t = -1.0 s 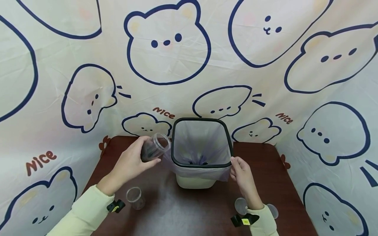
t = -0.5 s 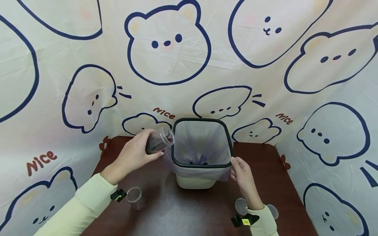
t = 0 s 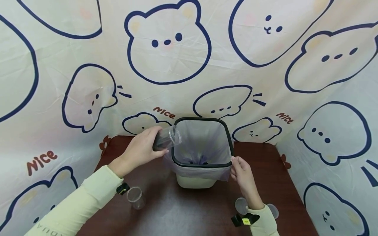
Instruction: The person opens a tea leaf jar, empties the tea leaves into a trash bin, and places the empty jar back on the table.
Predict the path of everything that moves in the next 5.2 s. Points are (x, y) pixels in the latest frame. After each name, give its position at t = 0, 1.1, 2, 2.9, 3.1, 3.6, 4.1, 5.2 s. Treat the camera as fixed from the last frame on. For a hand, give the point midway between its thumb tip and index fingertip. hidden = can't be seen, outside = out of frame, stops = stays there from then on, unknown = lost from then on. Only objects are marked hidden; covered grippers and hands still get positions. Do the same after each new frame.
clear plastic tea jar: (167, 138) (171, 133) (174, 129) (177, 130) stops
left hand: (161, 141) (167, 134) (168, 129) (169, 129) (170, 129) (169, 126) stops

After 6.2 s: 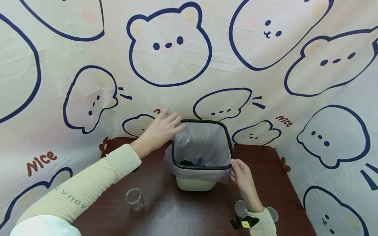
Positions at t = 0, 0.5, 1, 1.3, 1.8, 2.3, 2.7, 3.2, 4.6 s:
clear plastic tea jar: (181, 135) (182, 133) (182, 134) (182, 133) (183, 131) (183, 128) (183, 126) (180, 124) (166, 132)
left hand: (173, 126) (175, 125) (175, 125) (173, 124) (175, 123) (175, 126) (174, 125) (173, 125) (165, 135)

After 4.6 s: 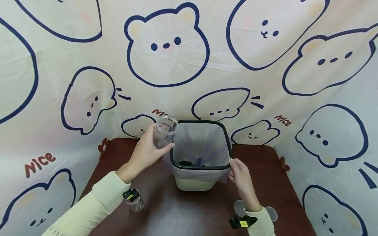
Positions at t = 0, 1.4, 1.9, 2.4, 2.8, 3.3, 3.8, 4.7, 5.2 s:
clear plastic tea jar: (165, 132) (161, 159) (159, 169) (159, 179) (161, 186) (163, 190) (164, 194) (166, 198) (168, 198)
left hand: (163, 136) (162, 161) (161, 170) (162, 180) (164, 187) (165, 192) (164, 195) (166, 199) (167, 200)

